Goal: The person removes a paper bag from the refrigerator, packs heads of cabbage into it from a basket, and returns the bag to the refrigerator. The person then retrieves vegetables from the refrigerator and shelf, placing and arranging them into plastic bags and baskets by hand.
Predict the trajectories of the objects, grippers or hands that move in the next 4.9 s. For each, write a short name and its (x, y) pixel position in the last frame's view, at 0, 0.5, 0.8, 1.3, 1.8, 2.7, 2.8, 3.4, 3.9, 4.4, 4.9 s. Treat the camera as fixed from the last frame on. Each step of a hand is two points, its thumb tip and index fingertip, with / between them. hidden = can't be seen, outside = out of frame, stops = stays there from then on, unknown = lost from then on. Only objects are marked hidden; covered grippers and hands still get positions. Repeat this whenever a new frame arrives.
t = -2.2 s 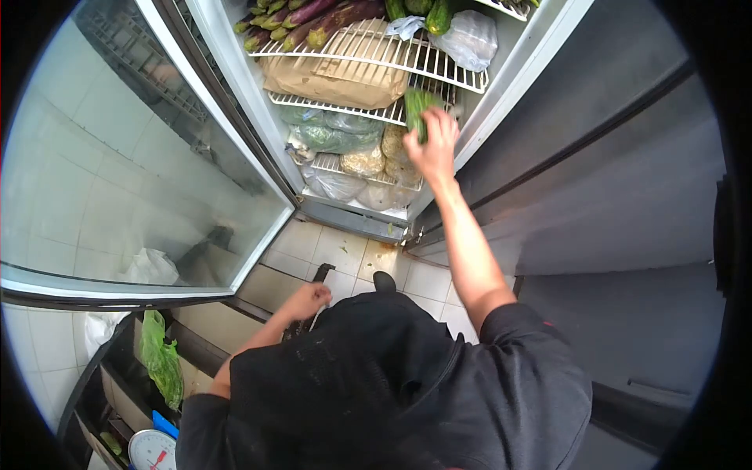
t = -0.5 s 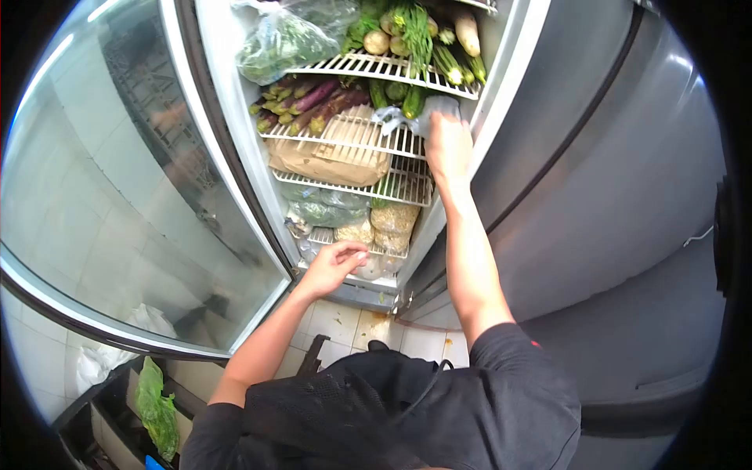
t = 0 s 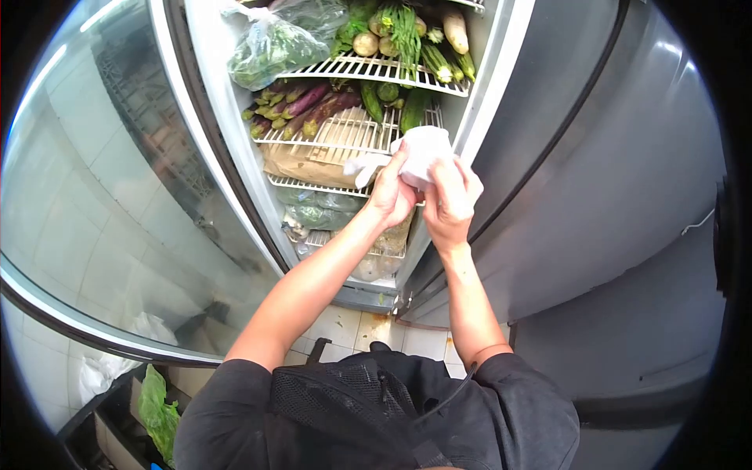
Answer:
white plastic bag of produce: (421, 155) (382, 91) (351, 35) (342, 54) stops
long bitter gourd: (412, 112) (412, 112) (412, 112) (415, 103) (402, 83) (385, 264) (332, 363) outside hidden hidden hidden
long bitter gourd: (388, 92) (388, 92) (388, 92) (388, 92) (388, 92) (388, 92) (388, 92) (388, 92) (388, 92) (399, 87) (417, 113)
long bitter gourd: (371, 100) (371, 100) (371, 100) (371, 100) (371, 100) (371, 100) (371, 100) (371, 100) (371, 100) (371, 100) (351, 127)
left hand: (404, 145)/(422, 146) (367, 73)/(377, 89) (340, 26)/(319, 43) (315, 153)/(309, 144) (318, 448)/(321, 448) outside/(320, 469) (311, 453)/(312, 443) outside (325, 404)/(318, 402) (362, 125)/(356, 119) (374, 108)/(369, 101)
right hand: (430, 179)/(441, 155) (390, 123)/(412, 70) (342, 66)/(358, 43) (412, 120)/(433, 102) (419, 81)/(414, 77) (375, 304)/(376, 282) (353, 397)/(343, 373) (318, 439)/(303, 432) (388, 118)/(409, 94) (380, 90)/(395, 78) (419, 109)/(424, 103)

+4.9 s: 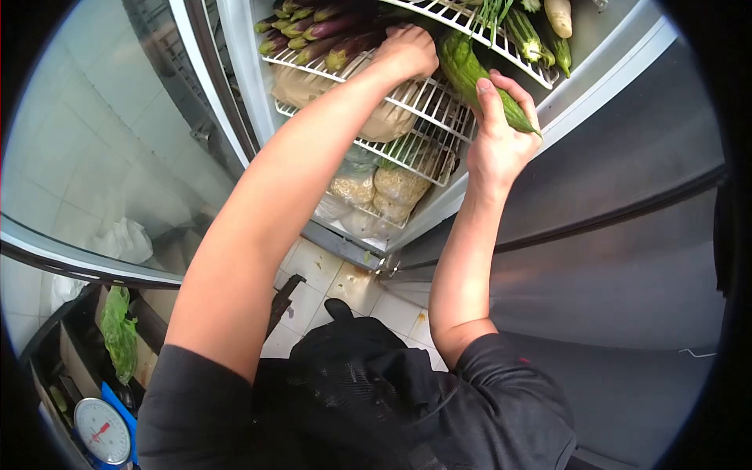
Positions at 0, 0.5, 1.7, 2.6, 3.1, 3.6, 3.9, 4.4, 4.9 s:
long bitter gourd: (479, 82) (469, 120) (233, 433) hidden hidden (231, 427) stops
long bitter gourd: (386, 70) (320, 118) (242, 445) hidden hidden (237, 453) stops
curved bitter gourd: hidden hidden hidden hidden (188, 371) (233, 463) (234, 447) (231, 441) (231, 441)
left hand: (424, 56)/(420, 46) (287, 172)/(287, 142) (252, 440)/(247, 437) (258, 344)/(256, 340) (229, 366)/(246, 358) (234, 448)/(234, 445) (249, 432)/(254, 435) (256, 388)/(258, 389) (257, 400)/(259, 402)
right hand: (484, 79)/(493, 74) (499, 154)/(512, 140) (256, 385)/(253, 381) (482, 57)/(489, 53) (240, 361)/(222, 348) (231, 432)/(217, 423) (236, 399)/(227, 388) (282, 326)/(278, 317) (256, 304)/(254, 296)

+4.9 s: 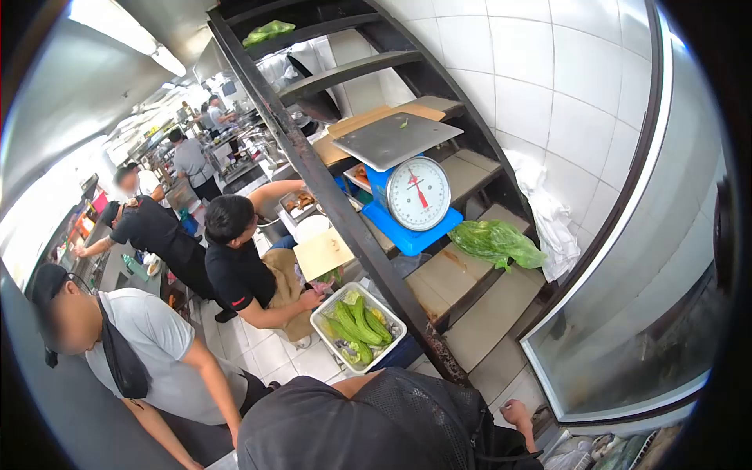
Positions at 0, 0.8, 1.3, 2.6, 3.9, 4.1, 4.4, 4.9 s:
green plastic bag of bitter gourds: (269, 32) (269, 32) (269, 32) (269, 32) (268, 26) (273, 27) (271, 30) (284, 37)
glass refrigerator door: (658, 294) (658, 332) (650, 340) hidden hidden hidden hidden hidden
left hand: (406, 378)/(402, 377) (359, 294)/(360, 297) (300, 152)/(289, 152) (288, 118)/(261, 117) stops
right hand: (499, 406)/(504, 403) (552, 283)/(552, 276) (563, 283)/(568, 279) (323, 48)/(324, 49) (276, 26)/(278, 24) (298, 19)/(295, 35) (279, 22)/(274, 33) (296, 36)/(289, 35)

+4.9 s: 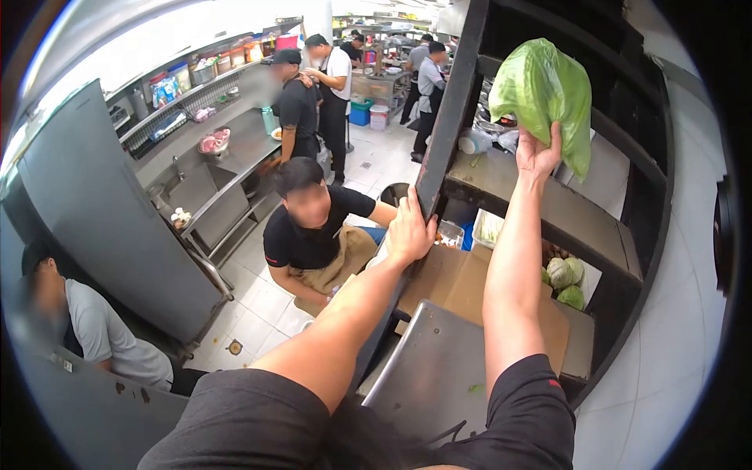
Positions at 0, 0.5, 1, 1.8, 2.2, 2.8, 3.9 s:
green plastic bag of bitter gourds: (543, 99) (621, 196) outside (308, 433) (320, 451) (361, 442) (365, 442)
left hand: (433, 215)/(406, 183) (433, 215)/(408, 181) (432, 226)/(408, 187) (259, 414)/(302, 404) (318, 442)/(336, 432) (355, 427)/(371, 431) (367, 434)/(381, 430)
right hand: (556, 120)/(552, 103) (642, 226)/(640, 185) outside (282, 450)/(305, 445) (300, 457)/(316, 456) (322, 457)/(328, 458) (347, 443)/(352, 442)

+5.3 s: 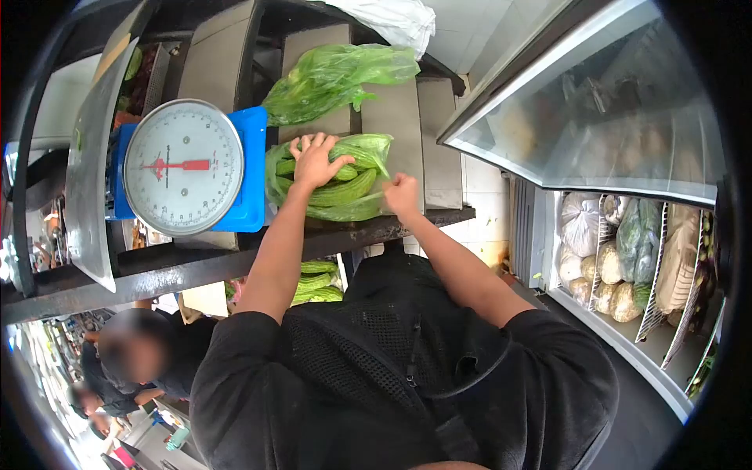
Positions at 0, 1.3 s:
left hand: (353, 157)/(337, 138) (338, 152)/(328, 137)
right hand: (378, 180)/(385, 187) (396, 195)/(397, 205)

